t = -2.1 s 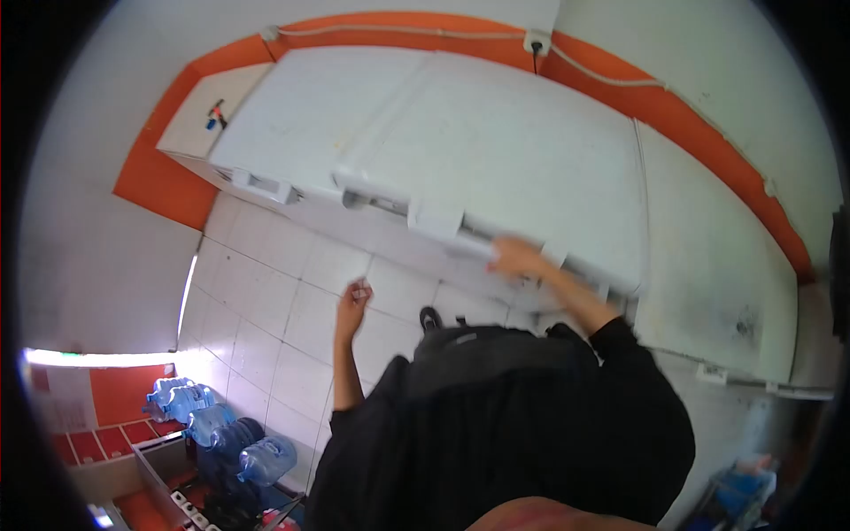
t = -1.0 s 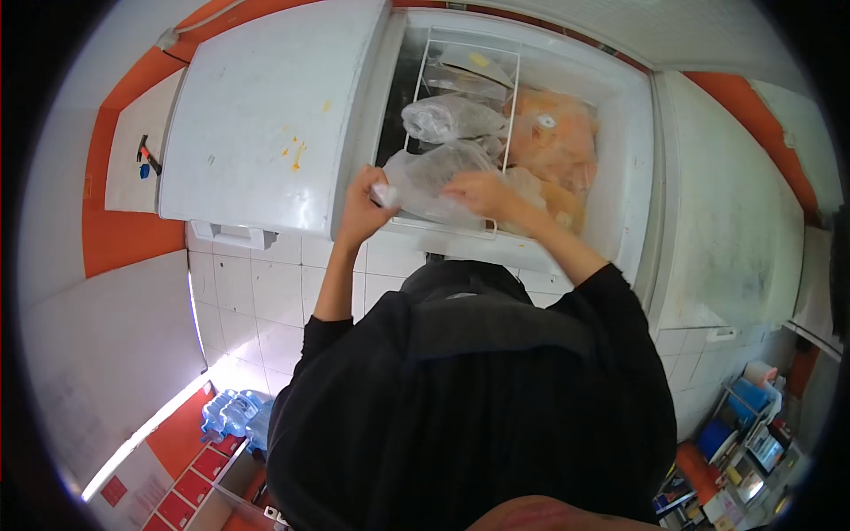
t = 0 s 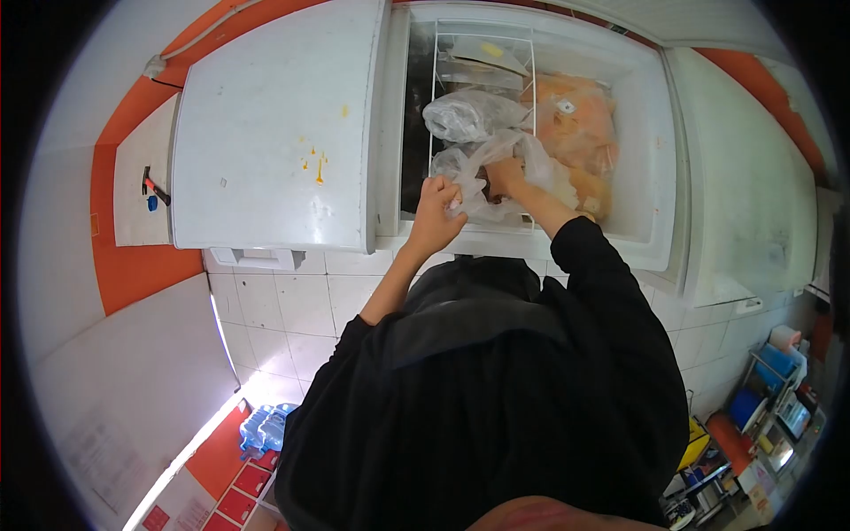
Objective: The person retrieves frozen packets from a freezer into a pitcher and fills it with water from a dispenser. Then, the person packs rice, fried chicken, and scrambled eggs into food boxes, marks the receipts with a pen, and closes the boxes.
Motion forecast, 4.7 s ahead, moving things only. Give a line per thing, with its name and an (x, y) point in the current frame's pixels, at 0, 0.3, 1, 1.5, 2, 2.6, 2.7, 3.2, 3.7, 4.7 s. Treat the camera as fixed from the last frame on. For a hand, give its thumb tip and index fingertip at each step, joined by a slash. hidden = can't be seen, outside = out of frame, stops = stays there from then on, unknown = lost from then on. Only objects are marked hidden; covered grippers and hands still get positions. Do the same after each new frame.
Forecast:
clear plastic bag: (494, 179) (492, 179) (507, 180) (464, 175) (460, 177) (493, 173) (491, 173) (496, 174) (466, 157) (454, 164)
bunch of brown frozen packets: hidden hidden (525, 160) (759, 240) (733, 243) stops
bunch of brown frozen packets: hidden hidden hidden hidden hidden hidden hidden (490, 157) (689, 168) hidden
left hand: (459, 215)/(452, 205) (462, 213)/(455, 202) (497, 170)/(498, 152) (446, 178)/(434, 139) (445, 168)/(428, 160) (481, 190)/(472, 168) (474, 180)/(466, 159) (470, 165)/(462, 139) (464, 156)/(455, 126) (439, 122)/(438, 116)
right hand: (496, 190)/(490, 173) (488, 191)/(479, 177) (531, 162)/(524, 145) (773, 247)/(784, 243) (759, 266)/(760, 257) (480, 181)/(462, 170) (470, 172)/(457, 164) (492, 168)/(488, 162) (688, 189)/(704, 185) (722, 287)/(722, 283)

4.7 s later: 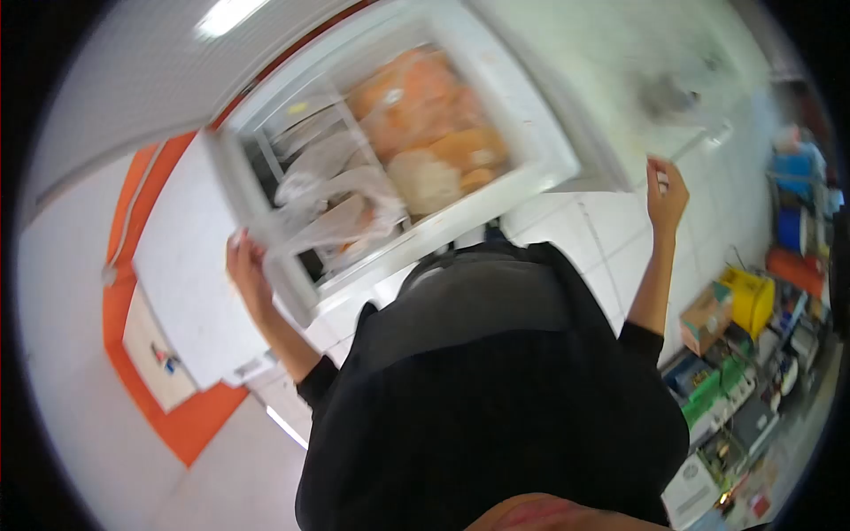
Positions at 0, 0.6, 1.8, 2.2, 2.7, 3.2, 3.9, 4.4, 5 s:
white chest freezer lid: (173, 60) (173, 60) (173, 60) (173, 60) (173, 60) (173, 60) (173, 60) (276, 30) (380, 25)
clear plastic bag: (329, 219) (242, 149) hidden (300, 139) stops
bunch of brown frozen packets: (661, 96) (661, 96) (661, 96) (661, 96) (661, 96) (675, 82) (690, 89) stops
small brown frozen packet: hidden (553, 273) (544, 261) (626, 224) hidden hidden hidden hidden hidden
left hand: (242, 238)/(246, 229) (121, 174)/(137, 142) (516, 267)/(523, 244) (504, 284)/(501, 263) (532, 247)/(523, 228) (551, 231)/(540, 212) (521, 235)/(506, 219) unknown
right hand: (653, 165)/(652, 159) (538, 363)/(537, 358) (543, 255)/(547, 261) (636, 228)/(640, 222) (676, 112)/(672, 99) (703, 98)/(690, 77) (713, 85)/(702, 58) unknown

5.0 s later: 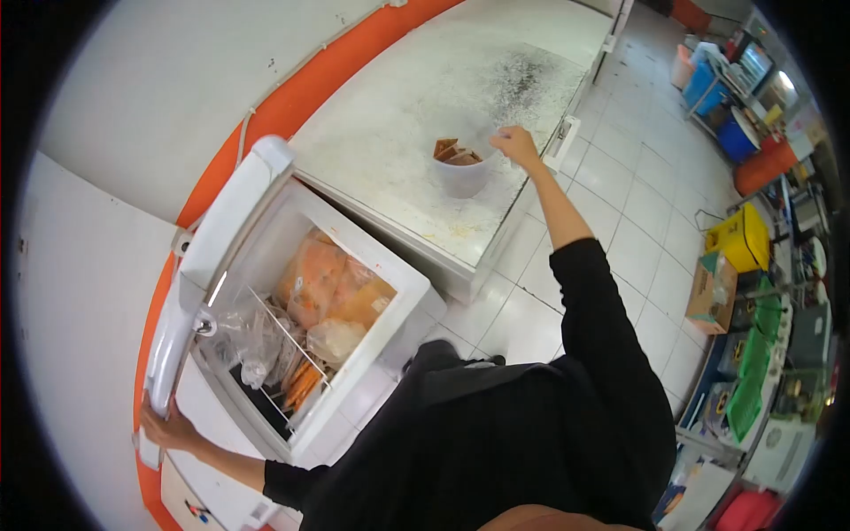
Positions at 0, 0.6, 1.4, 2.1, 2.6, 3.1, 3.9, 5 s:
white chest freezer lid: (206, 285) (493, 110) hidden hidden hidden hidden hidden hidden
bunch of brown frozen packets: (456, 154) (669, 90) (732, 137) (770, 156) hidden hidden (808, 301) hidden
translucent plastic pitcher: (464, 157) (657, 102) (725, 140) (769, 161) (774, 193) (796, 231) (804, 303) (799, 435)
left hand: (165, 389)/(143, 391) (456, 24)/outside (685, 98)/(676, 91) (764, 135)/(764, 136) (788, 163)/(788, 164) (807, 199)/(806, 202) (823, 287)/(821, 295) unknown
right hand: (490, 140)/(499, 133) (688, 101)/(692, 105) (735, 138)/(736, 143) (774, 162)/(771, 160) (781, 196)/(781, 195) (800, 228)/(798, 228) (810, 297)/(808, 299) unknown

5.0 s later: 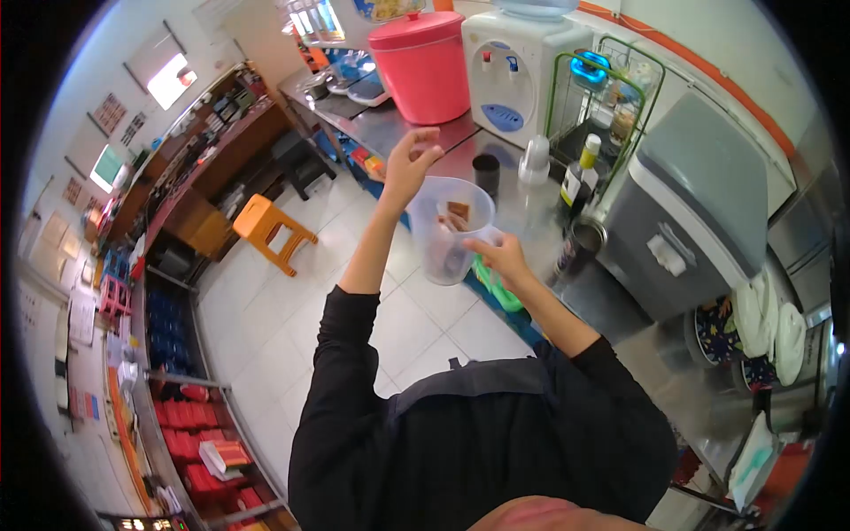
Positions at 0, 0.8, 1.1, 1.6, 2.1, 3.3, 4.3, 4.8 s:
bunch of brown frozen packets: (454, 216) (483, 112) (489, 89) stops
translucent plastic pitcher: (449, 228) (472, 92) (471, 85) stops
black tumbler: (582, 244) (582, 244) (582, 244) (582, 244) (582, 244) (577, 239) (381, 15) (375, 10)
left hand: (438, 150)/(436, 135) (471, 73)/(478, 61) (462, 90)/(473, 60) (462, 89)/(478, 61) (463, 87)/(477, 60) (477, 76)/(481, 60) stops
right hand: (471, 244)/(478, 240) (479, 85)/(491, 88) (479, 86)/(492, 88) (479, 84)/(487, 88) (477, 81)/(485, 86) (568, 209)/(597, 236) (349, 3)/outside (343, 3)/outside

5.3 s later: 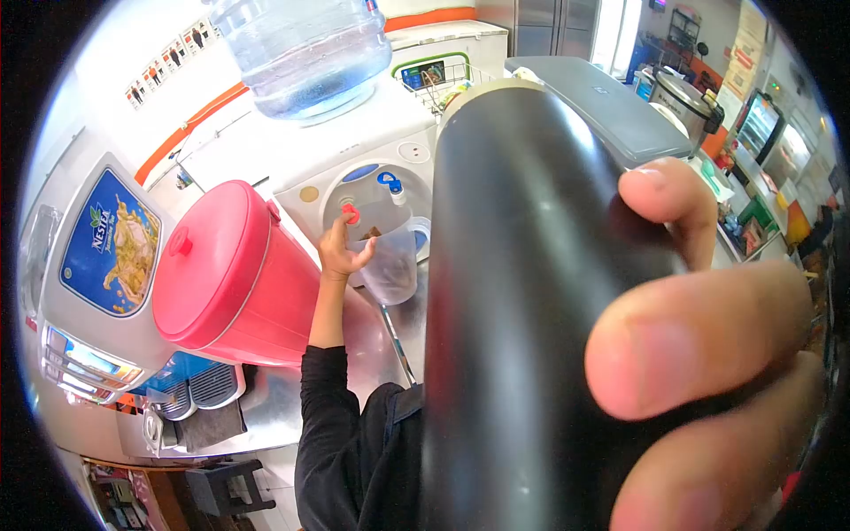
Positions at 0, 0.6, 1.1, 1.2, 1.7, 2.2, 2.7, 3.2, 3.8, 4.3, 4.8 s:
black tumbler: (551, 312) (569, 305) (539, 322) (539, 325) (558, 256) (543, 259) stops
right hand: (650, 527)/(657, 504) outside (663, 475)/(635, 376) (632, 422)/(611, 310) (545, 264)/(576, 219) (539, 258)/(578, 240) (416, 210)/(420, 228) (423, 207)/(426, 221) (421, 206)/(428, 221) (422, 206)/(426, 220) (423, 207)/(419, 213)

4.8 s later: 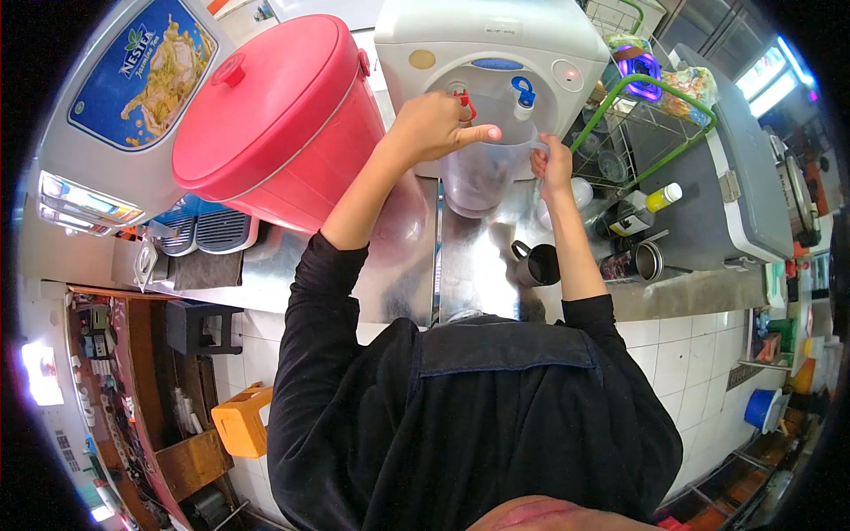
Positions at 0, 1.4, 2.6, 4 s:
bunch of brown frozen packets: hidden (472, 138) (467, 141) (455, 151)
translucent plastic pitcher: (483, 167) (489, 170) (485, 172) (466, 163)
left hand: (495, 135)/(464, 123) (497, 120)/(464, 136) (496, 115)/(442, 126) (508, 103)/(448, 122)
right hand: (544, 136)/(535, 139) (548, 139)/(544, 155) (542, 137)/(538, 153) (524, 129)/(519, 142)

